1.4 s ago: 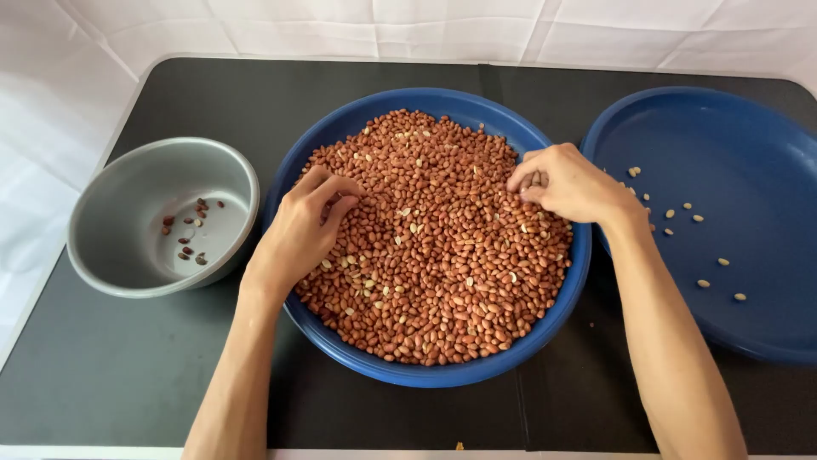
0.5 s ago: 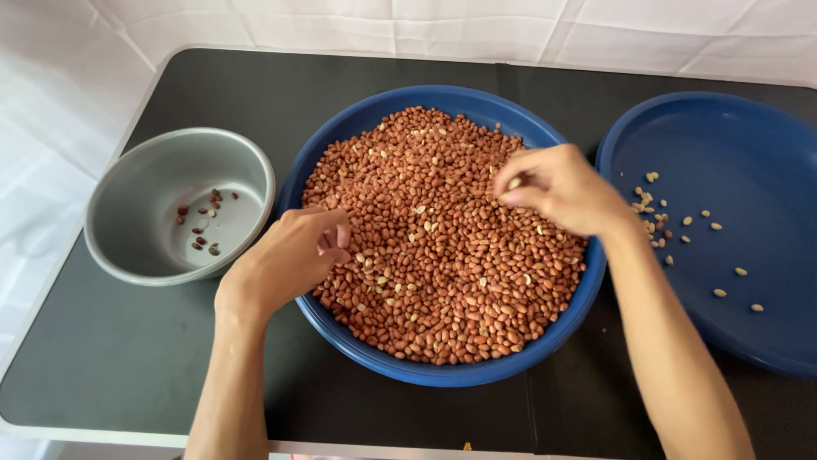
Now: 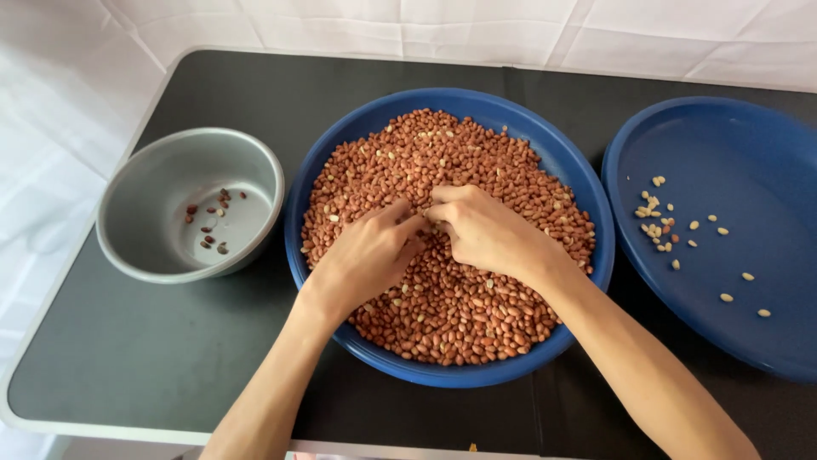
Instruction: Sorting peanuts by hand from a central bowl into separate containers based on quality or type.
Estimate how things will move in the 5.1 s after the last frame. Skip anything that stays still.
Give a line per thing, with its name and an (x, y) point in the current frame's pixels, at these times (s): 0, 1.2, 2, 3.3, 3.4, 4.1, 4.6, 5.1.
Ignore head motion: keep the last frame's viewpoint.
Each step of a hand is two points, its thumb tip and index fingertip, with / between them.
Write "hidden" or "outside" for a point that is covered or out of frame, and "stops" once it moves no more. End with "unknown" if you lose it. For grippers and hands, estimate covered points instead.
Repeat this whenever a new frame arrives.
small bunch of pale peanuts: hidden hidden hidden hidden hidden (449, 172) (482, 211) hidden
left hand: (413, 245)/(421, 230) (415, 227)/(411, 227) (422, 228)/(427, 227) (410, 216)/(431, 206) (388, 202)/(408, 201) (387, 213)/(380, 213) (393, 210)/(399, 216) (425, 258)/(439, 243)
right hand: (448, 226)/(427, 227) (452, 219)/(443, 220) (626, 169)/(612, 151) (486, 218)/(459, 203) (478, 218)/(452, 208) (431, 178)/(422, 171) (478, 220)/(453, 206) (491, 215)/(460, 216)

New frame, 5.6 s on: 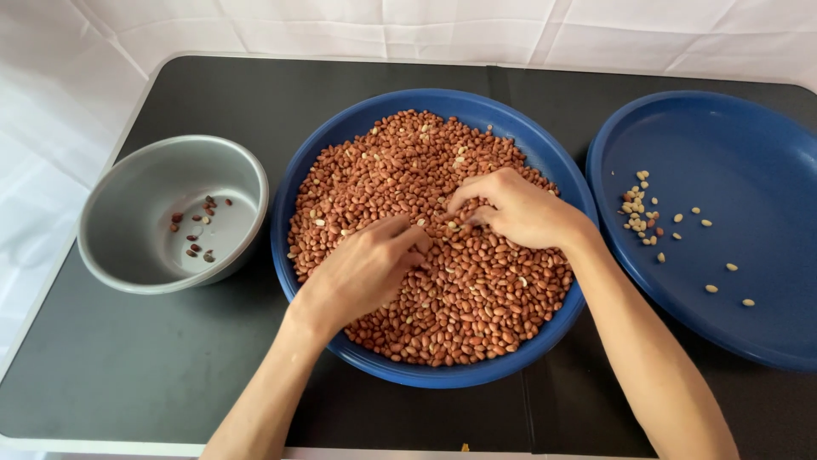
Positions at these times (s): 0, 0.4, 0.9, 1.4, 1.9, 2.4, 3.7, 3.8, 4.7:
left hand: (413, 257)/(429, 249) (410, 240)/(428, 239) (426, 243)/(433, 242) (443, 273)/(419, 246) (421, 231)/(413, 227) (398, 218)/(385, 192) (392, 215)/(394, 199) (392, 215)/(399, 202) (398, 220)/(420, 221)
right hand: (476, 216)/(450, 221) (459, 223)/(426, 208) (439, 255)/(405, 249) (444, 250)/(420, 254) (577, 177)/(576, 184) (580, 182)/(571, 158) (420, 202)/(407, 204) (418, 208)/(403, 208) (481, 193)/(451, 200)

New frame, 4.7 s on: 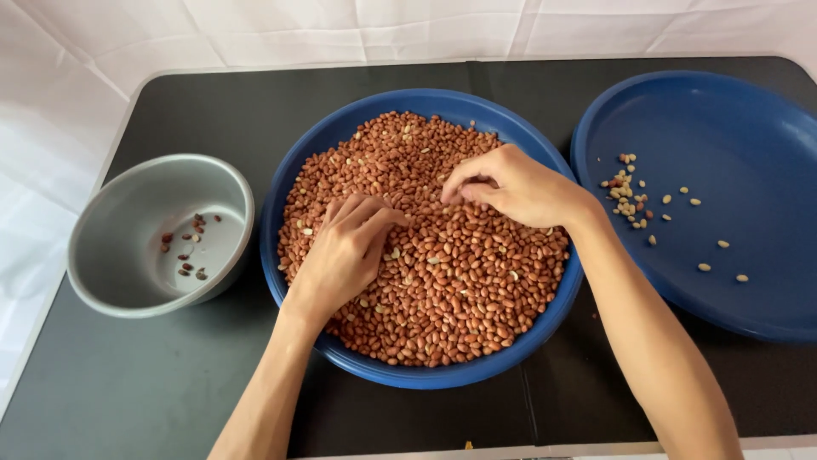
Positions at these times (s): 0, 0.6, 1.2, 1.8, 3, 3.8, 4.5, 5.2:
left hand: (384, 224)/(407, 223) (426, 266)/(438, 262) (434, 262)/(428, 266) (367, 242)/(370, 244) (394, 252)/(394, 249) (382, 240)/(404, 219) (371, 236)/(367, 239) (339, 281)/(349, 265)
right hand: (465, 190)/(435, 200) (484, 191)/(447, 178) (537, 167)/(513, 167) (546, 192)/(537, 189) (517, 174)/(511, 170) (531, 159)/(509, 155) (532, 182)/(511, 173) (534, 188)/(509, 161)

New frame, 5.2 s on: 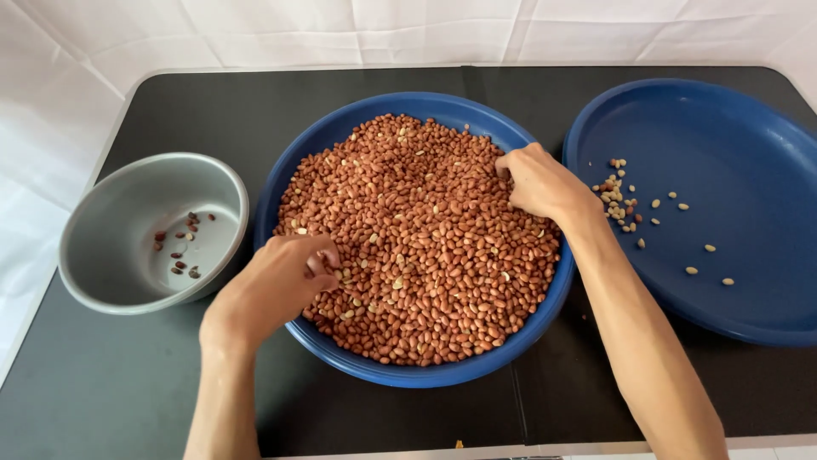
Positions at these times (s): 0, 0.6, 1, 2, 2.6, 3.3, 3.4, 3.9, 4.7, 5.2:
handful of pale peanuts: hidden hidden hidden hidden hidden hidden hidden (413, 233) (413, 229) (463, 187)
left hand: (332, 280)/(342, 264) (336, 264)/(357, 234) (335, 267)/(339, 277) (339, 283)/(354, 273) (341, 285)/(361, 270) (391, 244)/(422, 244) (387, 241)/(419, 241) (388, 238)/(427, 218) (379, 229)/(415, 225) (403, 235)/(419, 214)
right hand: (526, 190)/(502, 163) (523, 181)/(510, 183) (513, 177)/(516, 177) (516, 177)/(504, 184) (511, 181)/(499, 184) (415, 244)/(396, 235) (413, 241)/(396, 236) (424, 241)/(389, 221) (428, 239)/(393, 222) (483, 199)/(448, 178)

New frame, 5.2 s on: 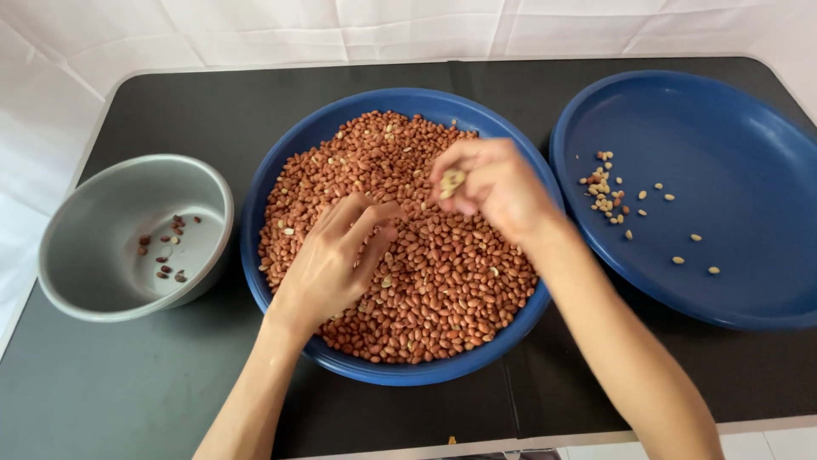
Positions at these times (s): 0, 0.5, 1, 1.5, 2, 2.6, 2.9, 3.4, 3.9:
handful of pale peanuts: (451, 183) (601, 152) hidden hidden hidden hidden hidden hidden hidden
left hand: (391, 233)/(406, 211) (380, 236)/(381, 217) (475, 308)/(487, 284) (412, 256)/(418, 234) (378, 228)/(387, 216) (367, 222)/(378, 214) (343, 212)/(372, 202) (364, 273)/(379, 272) (364, 245)/(371, 241)
right hand: (471, 195)/(435, 174) (611, 151)/(584, 153) (553, 143)/(527, 132) (449, 225)/(428, 200) (434, 227)/(412, 222) (437, 225)/(412, 216) (416, 264)/(400, 265) (429, 241)/(413, 246) (427, 229)/(416, 229)

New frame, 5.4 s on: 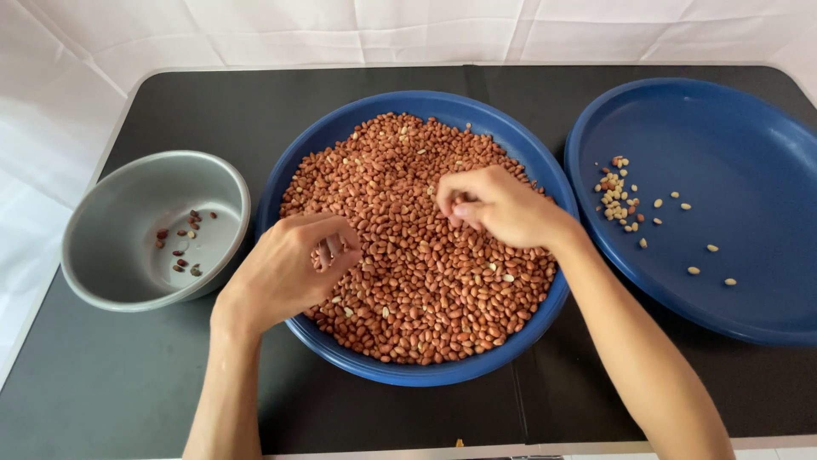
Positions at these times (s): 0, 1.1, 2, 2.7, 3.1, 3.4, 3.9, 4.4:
left hand: (359, 256)/(358, 253) (315, 204)/(318, 209) (365, 219)/(382, 224) (387, 228)/(399, 234) (379, 226)/(393, 229) (368, 228)/(383, 230) (377, 239)/(389, 239) (368, 242)/(381, 239)
right hand: (457, 212)/(444, 224) (493, 189)/(498, 193) (459, 220)/(428, 202) (447, 232)/(418, 212) (412, 308)/(408, 301) (441, 253)/(441, 269) (472, 218)/(455, 231) (459, 246)/(452, 251)

